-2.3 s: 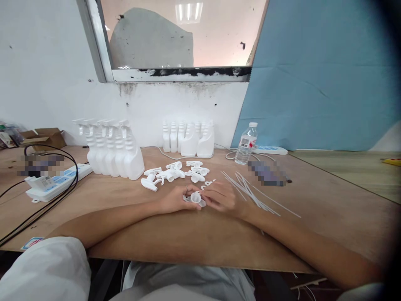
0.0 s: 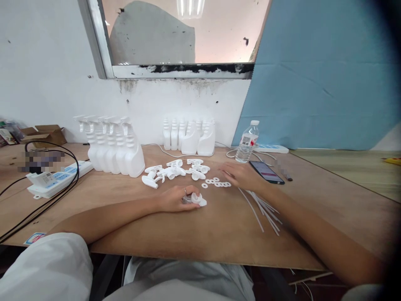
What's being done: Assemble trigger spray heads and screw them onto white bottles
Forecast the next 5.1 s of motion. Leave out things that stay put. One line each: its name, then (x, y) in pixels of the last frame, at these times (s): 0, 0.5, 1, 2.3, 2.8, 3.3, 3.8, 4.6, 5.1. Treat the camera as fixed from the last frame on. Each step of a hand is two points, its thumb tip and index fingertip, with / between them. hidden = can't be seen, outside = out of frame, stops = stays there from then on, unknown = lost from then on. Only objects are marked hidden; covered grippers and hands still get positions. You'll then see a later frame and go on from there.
white trigger spray head: (197, 199) (197, 199) (197, 197) (198, 197) (198, 198) (198, 198) (197, 198) (203, 198) (221, 172)
thin translucent dip tube: hidden (246, 192) (249, 184) (225, 154) (221, 153) (212, 163) (205, 158) (222, 168) (234, 174)
left hand: (198, 206)/(198, 197) (198, 207)/(198, 195) (198, 204)/(199, 193) (202, 206)/(202, 195) (201, 205)/(202, 195) (202, 206)/(198, 199) (201, 205)/(198, 197) (210, 194)/(205, 173) (195, 136)/(187, 127)
right hand: (223, 172)/(218, 172) (231, 180)/(233, 182) (234, 173)/(229, 172) (213, 173)/(213, 182) (213, 175)/(214, 185) (200, 185)/(202, 192) (197, 189)/(198, 196) (213, 186)/(198, 185) (226, 170)/(220, 166)

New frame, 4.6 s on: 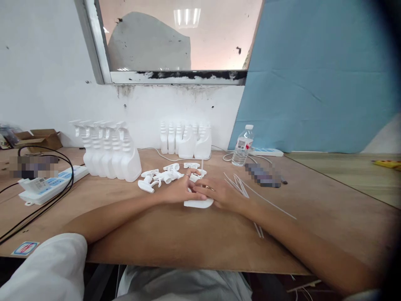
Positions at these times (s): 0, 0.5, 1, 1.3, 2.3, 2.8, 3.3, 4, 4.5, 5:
white trigger spray head: (199, 202) (216, 176) (275, 121) (313, 104) (222, 135) (204, 143) (197, 135) stops
thin translucent dip tube: (217, 172) (229, 178) (233, 128) (232, 116) hidden hidden hidden hidden hidden hidden
white plastic bottle: (186, 145) (186, 146) (185, 147) (184, 144) (193, 182) (189, 187) stops
left hand: (205, 198)/(201, 177) (191, 140)/(183, 132) (191, 145)/(188, 139) (185, 144)/(183, 138) (204, 169)/(186, 162) (217, 152)/(215, 142) (193, 138)/(199, 139) (197, 138)/(202, 131) stops
right hand: (208, 190)/(194, 189) (220, 174)/(214, 170) (244, 116)/(261, 116) (272, 93)/(285, 99) (199, 138)/(204, 148) (181, 150)/(189, 155) (198, 147)/(190, 148) (193, 148)/(190, 150) (195, 145)/(191, 148) (195, 145)/(191, 148)

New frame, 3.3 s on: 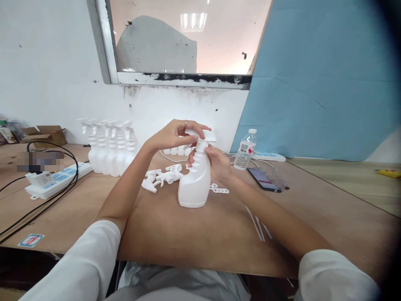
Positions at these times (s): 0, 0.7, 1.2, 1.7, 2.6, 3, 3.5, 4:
left hand: (199, 140)/(205, 141) (204, 140)/(208, 133) stops
right hand: (203, 149)/(195, 149) (199, 149)/(195, 151) (201, 147)/(196, 150) (201, 146)/(197, 149) (204, 148)/(195, 153) (200, 150)/(197, 154) (203, 149)/(193, 155) (203, 147)/(194, 159)

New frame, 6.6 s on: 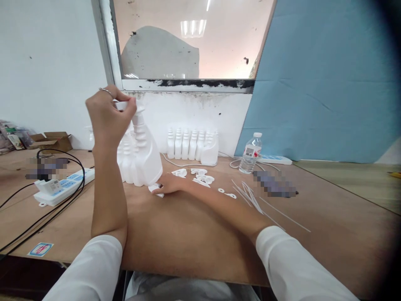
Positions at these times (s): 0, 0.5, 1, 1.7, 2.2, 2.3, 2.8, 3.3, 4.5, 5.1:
white trigger spray head: (133, 108) (155, 126) (153, 132) (146, 133) stops
white plastic bottle: (147, 159) (154, 165) (151, 170) stops
white trigger spray head: (155, 189) (165, 185) (165, 186) (165, 186) (165, 186) (169, 189) (172, 201) (202, 214) (204, 219) (204, 218)
left hand: (134, 99)/(129, 105) (158, 122)/(157, 125) (153, 131)/(154, 131) (149, 135)/(146, 132) (182, 164)/(178, 161) (176, 177)/(175, 174) (178, 195)/(175, 193) (206, 216)/(200, 202) (202, 221)/(202, 210) (202, 219)/(200, 209)
right hand: (153, 195)/(150, 186) (177, 187)/(171, 175) (217, 193)/(210, 190) (221, 194)/(216, 197) (215, 200)/(210, 199) (215, 201)/(212, 201) (214, 201)/(213, 204) (214, 199)/(211, 199) (208, 210)/(204, 211) (208, 210)/(205, 211)

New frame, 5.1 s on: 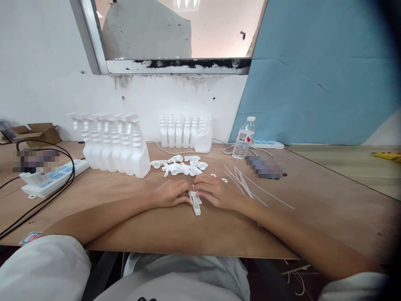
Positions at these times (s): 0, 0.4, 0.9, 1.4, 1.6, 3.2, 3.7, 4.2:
thin translucent dip tube: hidden hidden hidden hidden hidden (235, 155) (215, 165) (218, 157)
left hand: (193, 203)/(191, 194) (194, 208)/(190, 187) (194, 208)/(192, 197) (193, 215)/(195, 209) (195, 214)/(195, 206) (195, 206)/(182, 204) (195, 206)/(187, 203) (195, 206)/(187, 203)
right hand: (198, 193)/(195, 194) (198, 198)/(192, 197) (201, 199)/(190, 197) (197, 203)/(186, 209) (198, 201)/(188, 205) (231, 149)/(234, 143) (214, 165)/(211, 166) (216, 160)/(213, 168)

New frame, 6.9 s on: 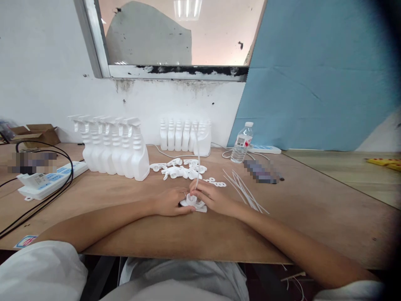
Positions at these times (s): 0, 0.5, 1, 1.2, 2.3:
white trigger spray head: (194, 202) (194, 203) (195, 190) (206, 173) (251, 135)
thin translucent dip tube: (199, 159) (193, 168) (181, 164) (195, 154) (239, 122)
white plastic bottle: (202, 142) (202, 142) (202, 142) (202, 142) (191, 146)
left hand: (194, 210)/(195, 203) (194, 210)/(193, 205) (195, 197)/(190, 199) (203, 175)/(196, 181) (195, 144)/(192, 133)
right hand: (193, 192)/(193, 197) (188, 192)/(192, 200) (192, 197)/(190, 182) (204, 179)/(205, 171) (246, 138)/(248, 134)

